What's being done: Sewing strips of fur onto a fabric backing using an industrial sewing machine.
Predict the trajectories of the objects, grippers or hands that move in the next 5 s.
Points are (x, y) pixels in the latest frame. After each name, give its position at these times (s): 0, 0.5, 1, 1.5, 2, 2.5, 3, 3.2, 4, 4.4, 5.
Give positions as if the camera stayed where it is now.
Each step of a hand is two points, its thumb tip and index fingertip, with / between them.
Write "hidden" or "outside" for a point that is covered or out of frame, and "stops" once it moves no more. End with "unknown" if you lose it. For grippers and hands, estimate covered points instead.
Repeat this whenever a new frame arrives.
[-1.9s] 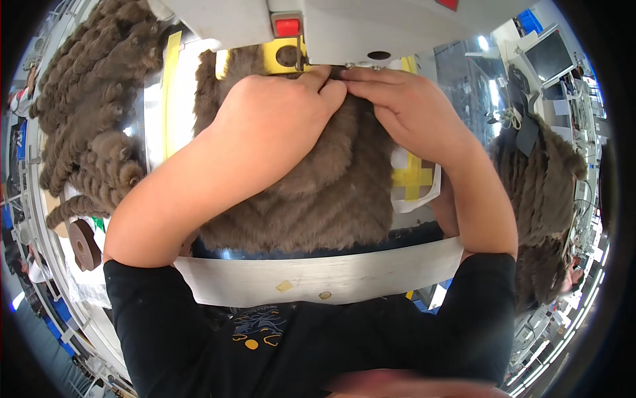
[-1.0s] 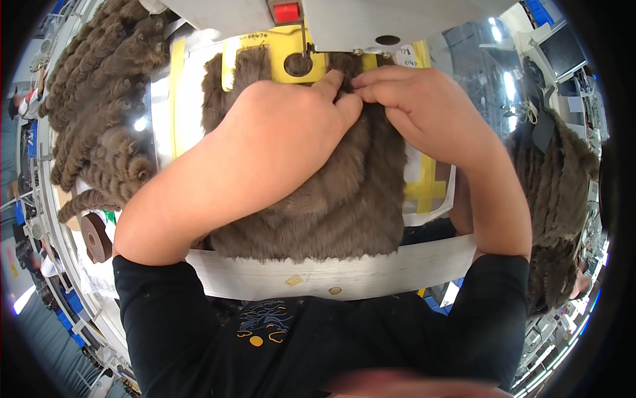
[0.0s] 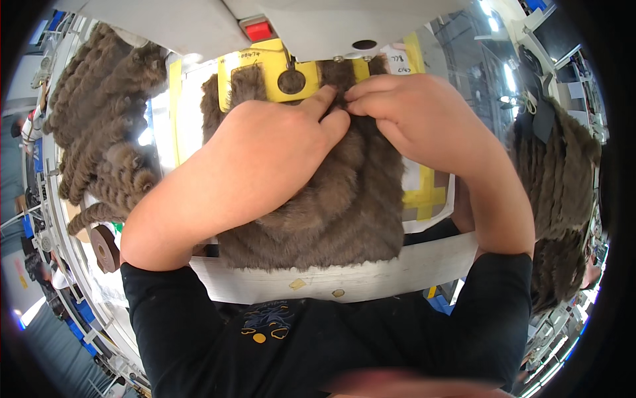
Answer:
brown fur panel with fur handle: (318, 179) (341, 168) (391, 166) (365, 243) (371, 242) (356, 274) (359, 278) (360, 282) (382, 312) (457, 285) (585, 252)
left hand: (285, 156)/(327, 109) (320, 195)/(300, 181) (374, 199)/(379, 191) (350, 290)/(352, 282) (363, 302)/(365, 267) (320, 260)/(311, 191) (317, 253)/(313, 231) (310, 263)/(312, 249) (290, 307)/(287, 303) (272, 239)/(259, 184) (295, 209)/(297, 179)
right hand: (381, 115)/(360, 108) (398, 112)/(372, 105) (444, 108)/(426, 100) (421, 144)/(428, 132) (423, 204)/(421, 175) (447, 253)/(441, 196) (472, 284)/(502, 245) (447, 268)/(452, 206) (447, 286)/(447, 289) (508, 251)/(522, 243) unknown

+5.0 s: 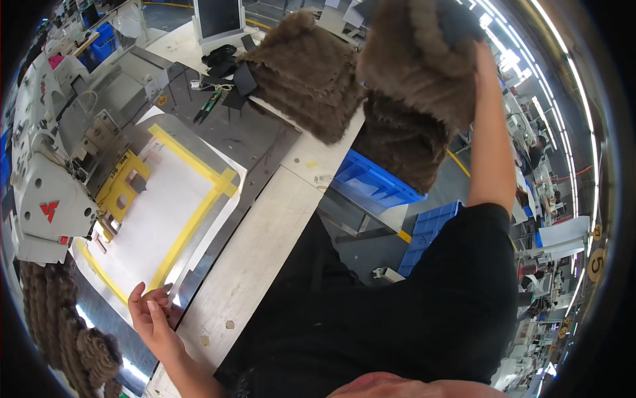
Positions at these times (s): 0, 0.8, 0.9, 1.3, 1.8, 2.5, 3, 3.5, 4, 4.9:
brown fur panel with fur handle: (419, 60) (420, 108) (420, 109) (423, 111) hidden hidden hidden hidden hidden (405, 121)
brown fur panel with black tabs: hidden hidden hidden hidden hidden outside outside outside outside (124, 345)
left hand: (149, 297)/(143, 283) (155, 291)/(157, 289) (154, 291)/(157, 289) (158, 293)/(160, 289) (159, 302)/(148, 298) outside outside outside outside (96, 366)/(91, 343)
right hand: (471, 37)/(466, 30) (460, 56)/(458, 64) (449, 60)/(445, 68) (452, 47)/(460, 50) unknown

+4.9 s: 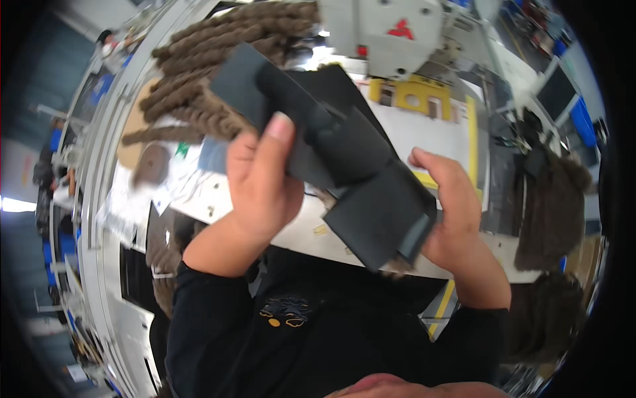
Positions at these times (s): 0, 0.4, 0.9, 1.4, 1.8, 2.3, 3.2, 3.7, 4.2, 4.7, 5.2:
brown fur panel with black tabs: (323, 159) (410, 186) (400, 194) (380, 229) (366, 254) (377, 264) (376, 227) (378, 225) (387, 194) stops
left hand: (269, 125)/(297, 114) (336, 170)/(316, 103) (335, 183)/(352, 159) (323, 230)/(341, 194) (333, 240)/(340, 193) (331, 245)/(363, 201) (360, 181)/(373, 163) (364, 115)/(361, 99) (350, 79)/(348, 73) (345, 86)/(334, 74) (349, 144)/(349, 120)
right hand: (402, 205)/(415, 156) (465, 222)/(479, 187) (471, 219)/(491, 196) (483, 252)/(517, 187) (455, 283)/(461, 250) (467, 287)/(467, 261) (432, 190)/(426, 172) (460, 139)/(458, 142) (461, 113)/(462, 120) (468, 138)/(468, 132) (450, 172)/(453, 161)

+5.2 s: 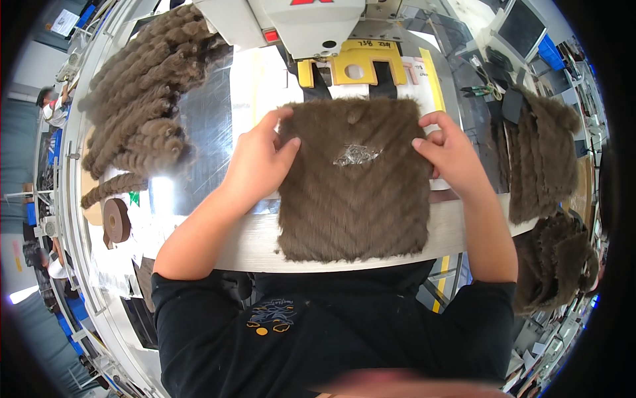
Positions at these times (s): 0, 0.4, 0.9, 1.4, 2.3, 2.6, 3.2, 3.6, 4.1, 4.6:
brown fur panel with black tabs: (354, 179) (372, 187) (363, 190) (363, 190) (359, 197) (354, 162) (359, 146) (358, 155) (357, 157) (362, 150)
left hand: (293, 144)/(286, 115) (312, 149)/(318, 122) (284, 113)/(274, 95) (302, 170)/(290, 147) (304, 162)/(303, 145) (298, 117)/(294, 97) (298, 93)/(291, 73) (290, 98)/(289, 84) (289, 102)/(289, 91) (298, 100)/(292, 89)
right hand: (418, 143)/(419, 128) (431, 149)/(433, 131) (420, 144)/(420, 126) (418, 145)/(419, 129) (420, 157)/(422, 138) (416, 123)/(414, 106) (411, 95)/(410, 80) (407, 99)/(408, 75) (409, 102)/(407, 84) (420, 98)/(413, 80)

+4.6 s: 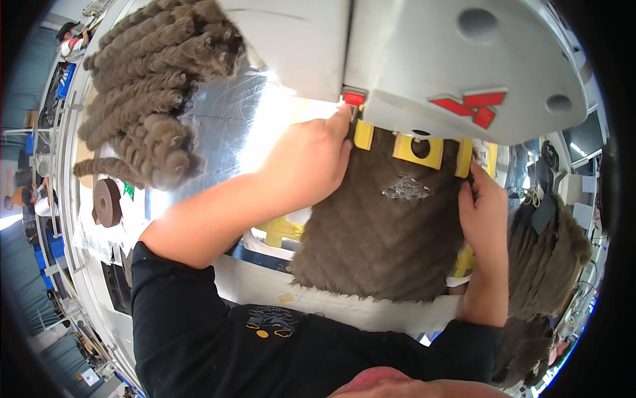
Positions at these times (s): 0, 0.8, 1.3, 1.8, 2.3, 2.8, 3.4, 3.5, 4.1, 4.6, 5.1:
brown fur panel with black tabs: (390, 219) (386, 217) (391, 215) (389, 218) (387, 219) (386, 209) (385, 237) stops
brown fur strip: (107, 167) (107, 167) (107, 167) (107, 167) (107, 167) (106, 167) (89, 158) (98, 139) (546, 266) (478, 258) (420, 241)
left hand: (342, 147)/(339, 129) (340, 149)/(347, 121) (335, 142)/(341, 118) (334, 142)/(344, 119) (345, 150)/(343, 114) (116, 158)/(117, 145) (79, 163)/(68, 143) (89, 161)/(73, 132) (369, 224)/(416, 176) (309, 350)/(300, 259) (151, 333)/(66, 261)
right hand: (468, 186)/(470, 160) (471, 186)/(474, 162) (468, 186)/(469, 159) (468, 187)/(469, 157) (470, 176)/(472, 147) (466, 167)/(469, 138) (484, 176)/(493, 142) (469, 211)/(486, 162) unknown

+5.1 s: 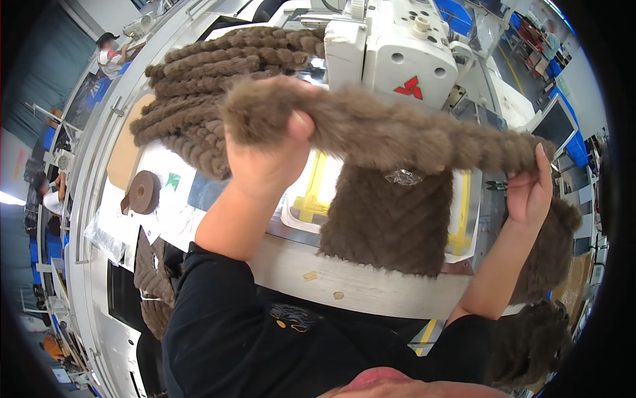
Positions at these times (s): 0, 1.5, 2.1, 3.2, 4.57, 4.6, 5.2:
brown fur strip: (397, 134) (388, 240) (388, 236) (373, 246) (380, 230) (379, 230) (373, 216)
left hand: (292, 129)/(281, 82) (393, 226)/(402, 191) (376, 192)/(400, 175) (380, 206)/(396, 200) (409, 203)/(418, 181) (408, 204)/(420, 187) (363, 179)/(390, 168)
right hand: (539, 152)/(530, 140) (384, 215)/(385, 205) (426, 204)/(436, 185) (422, 219)/(433, 205) (426, 158)/(429, 164) (424, 157)/(427, 163) (392, 144)/(397, 132)

